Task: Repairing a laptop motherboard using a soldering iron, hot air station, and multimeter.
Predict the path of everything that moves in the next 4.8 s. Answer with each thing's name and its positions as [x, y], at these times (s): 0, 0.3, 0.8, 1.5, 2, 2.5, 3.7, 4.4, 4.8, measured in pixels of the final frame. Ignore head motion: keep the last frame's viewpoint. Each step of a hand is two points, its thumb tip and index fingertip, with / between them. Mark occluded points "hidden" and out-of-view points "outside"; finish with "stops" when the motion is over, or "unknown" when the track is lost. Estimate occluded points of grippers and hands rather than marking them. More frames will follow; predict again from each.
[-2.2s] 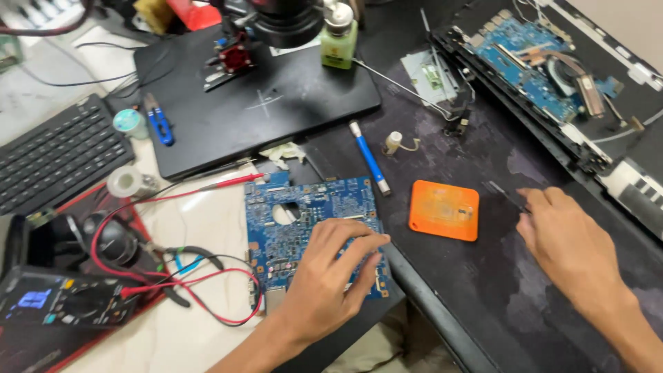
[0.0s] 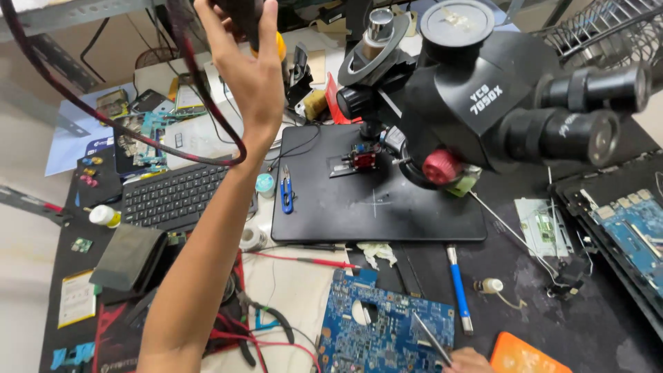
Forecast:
metal tweezers: [435, 343] [458, 368] outside [459, 325] [466, 319] stops
black and orange hot air gun: [242, 17] [214, 148] [304, 270] [311, 267] [306, 262] [301, 262] [298, 260] [306, 265] [304, 263]
left hand: [271, 9]/outside [256, 161]/[227, 139] [329, 280]/[324, 245] [347, 279]/[342, 261] [337, 276]/[332, 256] [339, 274]/[328, 258] [336, 274]/[326, 259] [343, 279]/[334, 261] [342, 275]/[331, 258]
right hand: [446, 366]/[459, 359] [451, 349]/[449, 330] [463, 350]/[467, 327] [461, 324]/[467, 312] stops

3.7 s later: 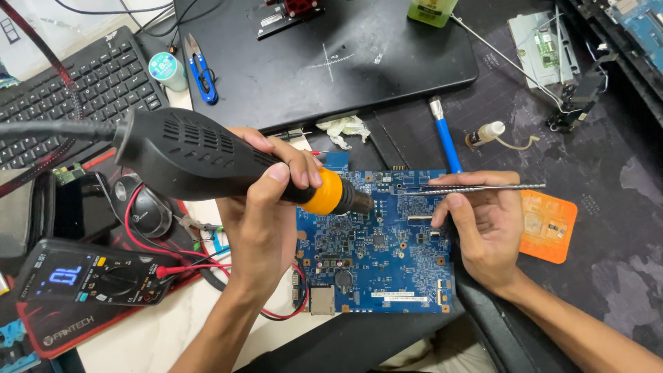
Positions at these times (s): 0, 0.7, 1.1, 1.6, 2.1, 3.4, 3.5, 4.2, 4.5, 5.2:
black and orange hot air gun: [223, 163] [238, 167] [234, 164] [224, 161] [237, 162] [236, 162] [236, 162] [237, 163] [232, 161] [244, 162]
left hand: [284, 170]/[267, 152] [296, 174]/[278, 154] [293, 170]/[274, 151] [286, 166]/[267, 147] [296, 175]/[279, 154] [299, 172]/[281, 150] [297, 171]/[280, 151] [296, 173]/[279, 152] [294, 173]/[277, 151] [302, 175]/[284, 152]

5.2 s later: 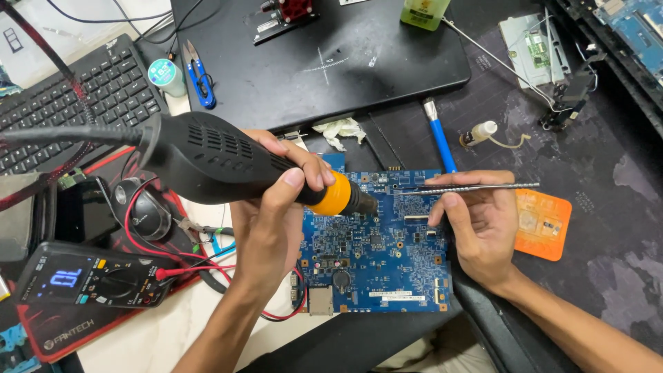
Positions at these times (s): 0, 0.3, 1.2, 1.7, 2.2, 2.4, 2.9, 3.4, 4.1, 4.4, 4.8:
black and orange hot air gun: [240, 165] [231, 164] [238, 166] [229, 164] [231, 164] [234, 164] [238, 164] [238, 165] [234, 165] [230, 164] [227, 162]

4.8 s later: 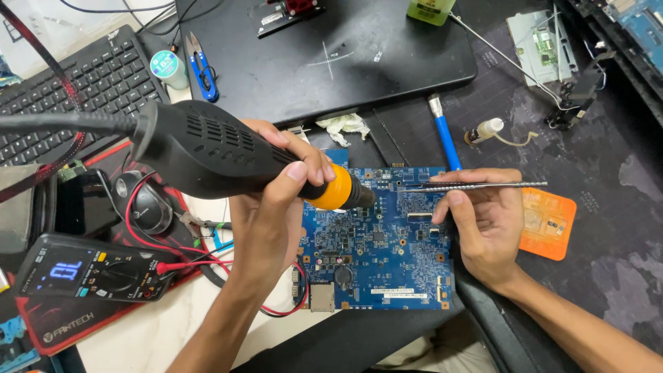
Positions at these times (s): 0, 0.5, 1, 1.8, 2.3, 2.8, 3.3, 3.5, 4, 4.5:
metal tweezers: [472, 186] [472, 187] [472, 187] [472, 187] [438, 197] [430, 200] [448, 193] [454, 188] stops
right hand: [454, 195]/[467, 176] [454, 195]/[468, 175] [454, 194]/[467, 175] [454, 195]/[466, 177] [424, 209]/[431, 191] [416, 212]/[417, 195] [430, 202]/[441, 184] [438, 198]/[450, 179] stops

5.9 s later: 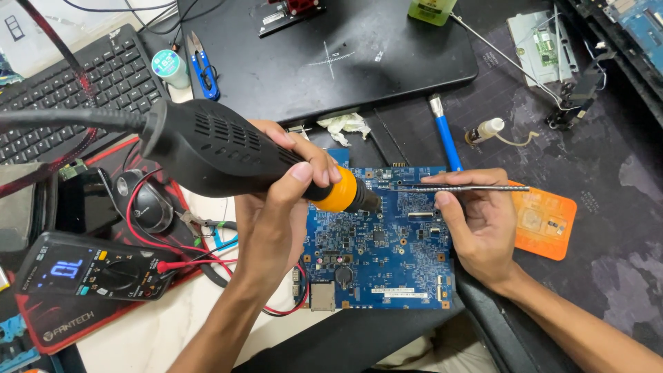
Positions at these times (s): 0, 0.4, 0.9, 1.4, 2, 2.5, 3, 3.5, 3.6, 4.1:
metal tweezers: [460, 189] [460, 189] [449, 189] [434, 193] [433, 194] [434, 195] [435, 196] [443, 190] [449, 189] [453, 188]
black and orange hot air gun: [242, 156] [237, 153] stops
right hand: [441, 198]/[456, 178] [441, 198]/[455, 179] [433, 199]/[444, 180] [420, 204]/[423, 185] [419, 205]/[418, 187] [420, 206]/[419, 190] [421, 206]/[420, 191] [429, 201]/[438, 183] [433, 199]/[443, 181] [435, 198]/[449, 179]

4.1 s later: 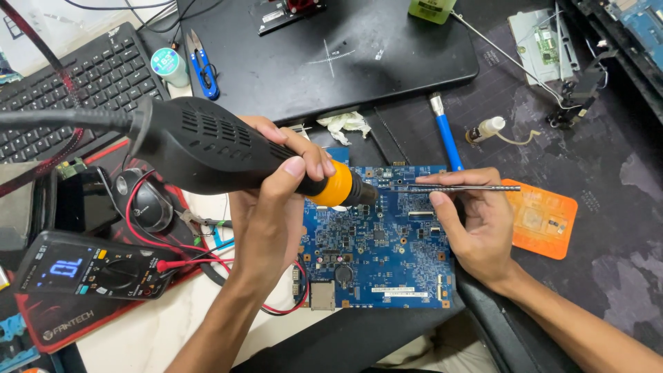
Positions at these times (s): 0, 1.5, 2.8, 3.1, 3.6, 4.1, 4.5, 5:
metal tweezers: [453, 188] [454, 189] [450, 190] [445, 191] [436, 194] stops
right hand: [436, 197]/[449, 178] [436, 199]/[449, 179] [432, 200]/[444, 180] [429, 201]/[440, 182] [421, 205]/[426, 187] [419, 207]/[418, 189] stops

